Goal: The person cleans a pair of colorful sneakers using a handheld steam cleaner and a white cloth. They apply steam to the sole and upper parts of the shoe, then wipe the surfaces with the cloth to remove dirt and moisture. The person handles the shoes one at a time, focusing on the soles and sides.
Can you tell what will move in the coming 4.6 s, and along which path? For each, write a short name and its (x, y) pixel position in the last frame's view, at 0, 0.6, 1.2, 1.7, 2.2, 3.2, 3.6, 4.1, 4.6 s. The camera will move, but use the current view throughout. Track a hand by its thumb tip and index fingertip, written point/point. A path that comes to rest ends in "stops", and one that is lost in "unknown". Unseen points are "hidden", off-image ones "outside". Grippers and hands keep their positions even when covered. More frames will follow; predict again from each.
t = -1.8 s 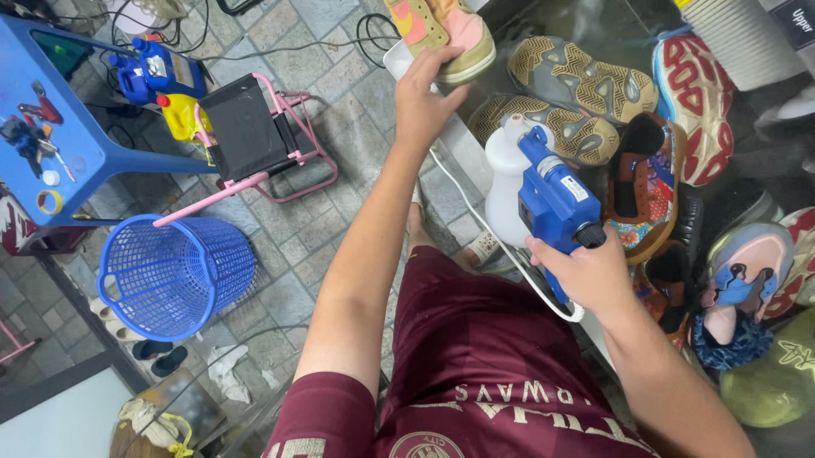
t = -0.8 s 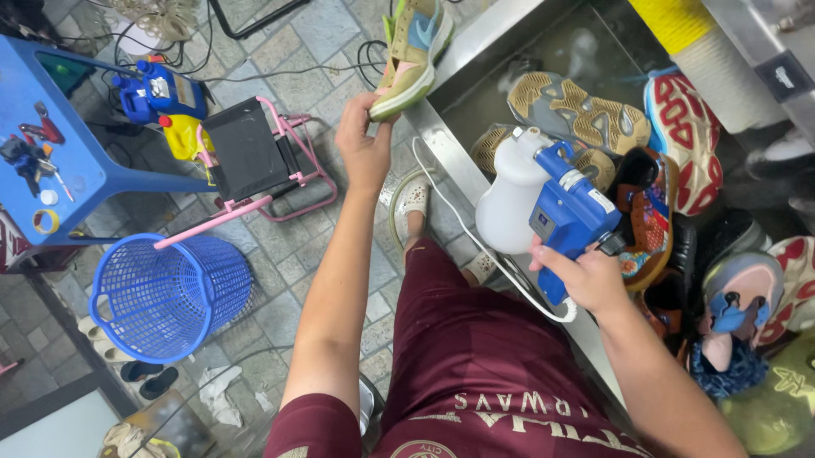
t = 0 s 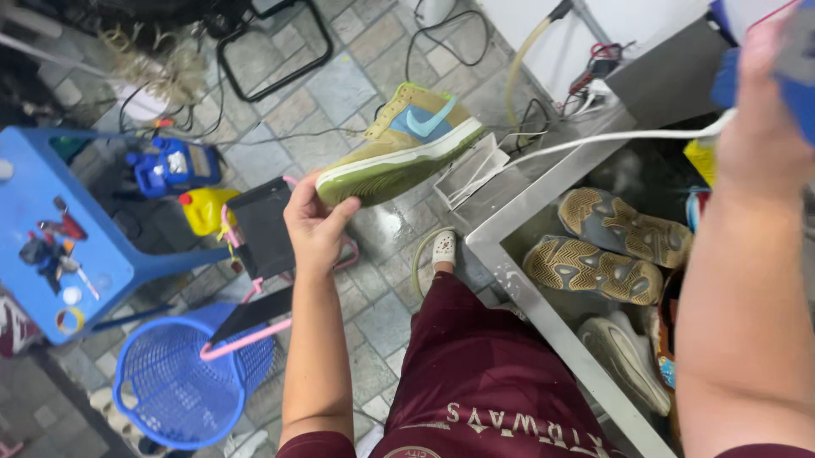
tan and green sneaker with blue swoosh: (405, 146) (497, 144) (576, 220) (595, 395) outside hidden hidden hidden hidden
orange patterned sneaker with gum sole: (729, 429) (729, 429) (729, 429) (729, 429) (729, 429) (729, 429) (729, 429) (729, 429) (774, 455)
white running sneaker: (627, 363) (627, 363) (627, 363) (627, 363) (627, 363) (627, 363) (676, 384) (683, 362) (637, 335)
left hand: (356, 201)/(334, 172) (372, 48)/(415, 88) (507, 53)/(529, 117) (638, 280)/(641, 307) (589, 339)/(579, 338) (631, 352)/(624, 350) (613, 316)/(593, 297) (593, 322)/(603, 293) (555, 294)/(570, 261)
right hand: (727, 62)/(743, 42) (784, 53)/outside (652, 335)/(723, 275) (555, 445)/outside outside outside outside (686, 433)/(708, 439) (691, 421)/(716, 420)

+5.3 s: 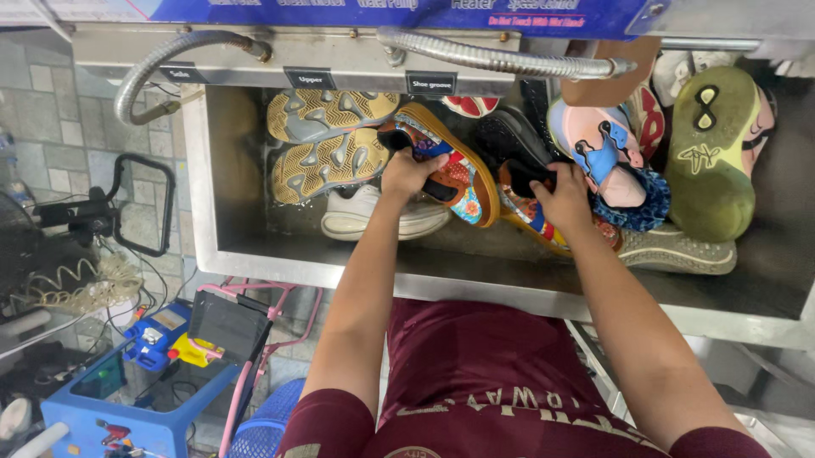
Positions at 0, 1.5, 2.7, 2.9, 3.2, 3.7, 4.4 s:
orange patterned sneaker with gum sole: (442, 165) (425, 179) (317, 222) (323, 212) (313, 201) (300, 176) (300, 186)
orange patterned sneaker with gum sole: (554, 210) (536, 252) stops
pink and blue buckle sneaker: (607, 163) (621, 141) (567, 204) stops
left hand: (447, 161)/(419, 162) (400, 164)/(397, 157) (316, 224)/(283, 184) (320, 180)/(346, 167) (311, 164)/(343, 151) (305, 107)/(340, 112) (304, 97)/(334, 95)
right hand: (535, 186)/(553, 167) (628, 167)/(653, 146) (386, 250)/(392, 217) (353, 267)/(353, 248) (341, 274)/(381, 210) (311, 195)/(321, 165) (299, 219)/(318, 174)

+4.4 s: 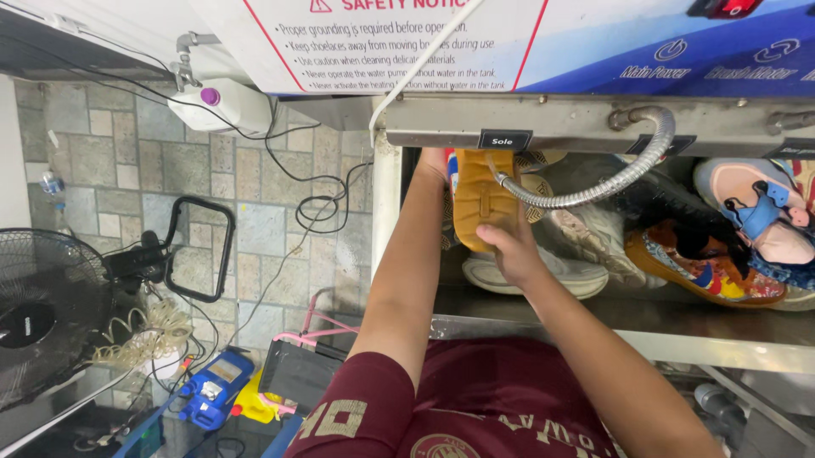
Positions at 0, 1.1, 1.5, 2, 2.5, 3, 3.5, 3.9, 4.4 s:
orange patterned sneaker with gum sole: (481, 193) (468, 183) (451, 177) (454, 178) (464, 183) (513, 190) (553, 219) (531, 181) (553, 170)
left hand: (437, 103)/(467, 101) (417, 106)/(437, 103) (409, 114)/(428, 108) (422, 121)/(439, 114) (430, 124)/(446, 122) (445, 122)/(471, 114) (472, 190)/(485, 167) (432, 146)/(465, 129) (453, 107)/(471, 107)
right hand: (484, 228)/(493, 181) (467, 209)/(482, 160) (461, 163)/(475, 143) (480, 167)/(477, 165) (470, 190)/(483, 158) (529, 263)/(544, 197) (665, 254)/(621, 219) (615, 186)/(581, 178) (624, 153)/(611, 136)

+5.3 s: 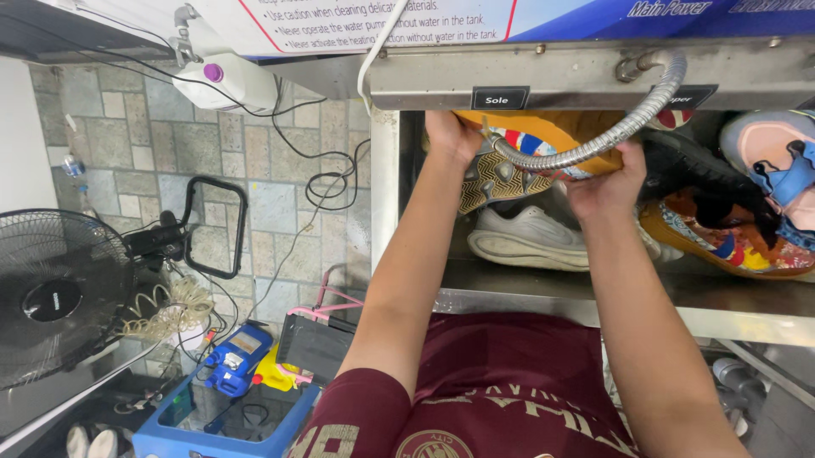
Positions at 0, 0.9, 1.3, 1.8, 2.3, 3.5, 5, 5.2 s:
orange patterned sneaker with gum sole: (550, 140) (499, 150) (482, 138) (489, 145) (441, 148) (460, 206) (411, 245) (436, 235)
left hand: (436, 83)/(465, 73) (391, 128)/(425, 109) (387, 134)/(413, 115) (401, 141)/(422, 116) (355, 161)/(374, 136) (394, 236)/(384, 211) (421, 278)/(427, 252) (443, 261)/(446, 244)
right hand: (624, 137)/(604, 119) (600, 150)/(570, 130) (581, 98)/(550, 89) (612, 75)/(565, 62) (535, 92)/(507, 91) (569, 162)/(531, 150) outside outside

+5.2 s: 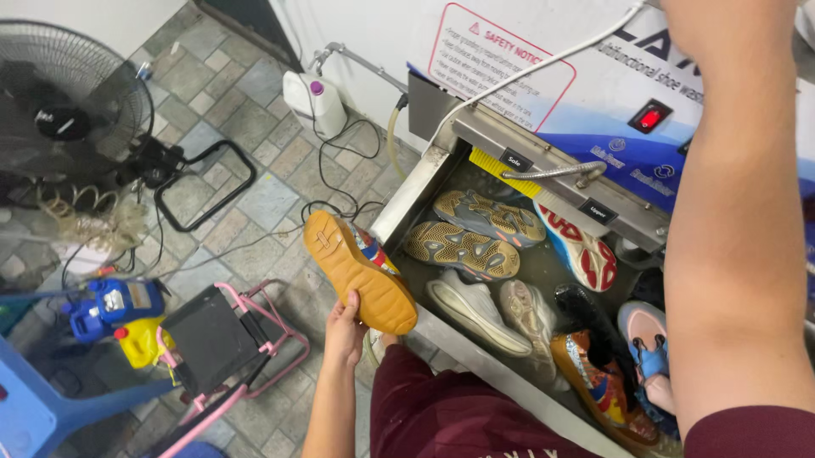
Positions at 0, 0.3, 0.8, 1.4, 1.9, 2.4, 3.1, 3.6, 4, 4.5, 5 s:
blue spray gun with white bottle: hidden hidden hidden hidden hidden hidden (415, 319) (433, 336) (416, 332) (407, 326) (401, 319)
orange patterned sneaker with gum sole: (360, 272) (354, 251) (353, 218) (317, 237) (276, 267) (201, 275) (298, 272) (309, 269) stops
left hand: (352, 292)/(361, 284) (357, 275)/(360, 262) (365, 244)/(369, 233) (299, 283)/(275, 210) (270, 293)/(273, 257) (183, 296)/(208, 273) (313, 307)/(273, 252) (328, 299)/(292, 243) (332, 304)/(294, 246) stops
right hand: (655, 11)/outside (622, 140)/(643, 144) (561, 225)/(568, 224) (350, 207)/(351, 192) unknown

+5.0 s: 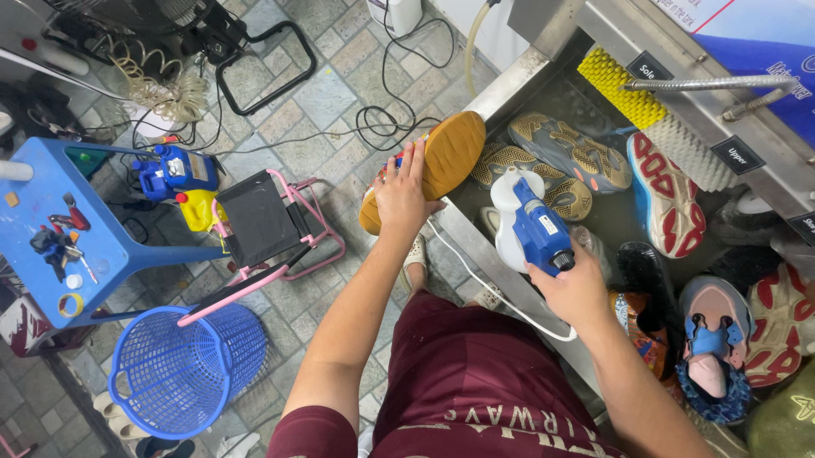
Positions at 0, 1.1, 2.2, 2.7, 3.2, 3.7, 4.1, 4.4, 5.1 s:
blue spray gun with white bottle: (532, 226) (524, 236) (533, 225) (534, 224) (530, 240) (524, 242) (526, 238) (527, 237) (536, 234)
left hand: (441, 211)/(417, 138) (442, 212)/(418, 139) (442, 213)/(419, 139) (443, 213)/(418, 140) (441, 200)/(428, 140) (439, 196)/(426, 140) stops
right hand: (530, 266)/(546, 238) (525, 272)/(540, 245) (529, 263)/(542, 243) (529, 263)/(542, 242) (529, 279)/(542, 254) (525, 280)/(541, 255) (527, 278)/(542, 250) (528, 278)/(545, 250) (534, 273)/(554, 246)

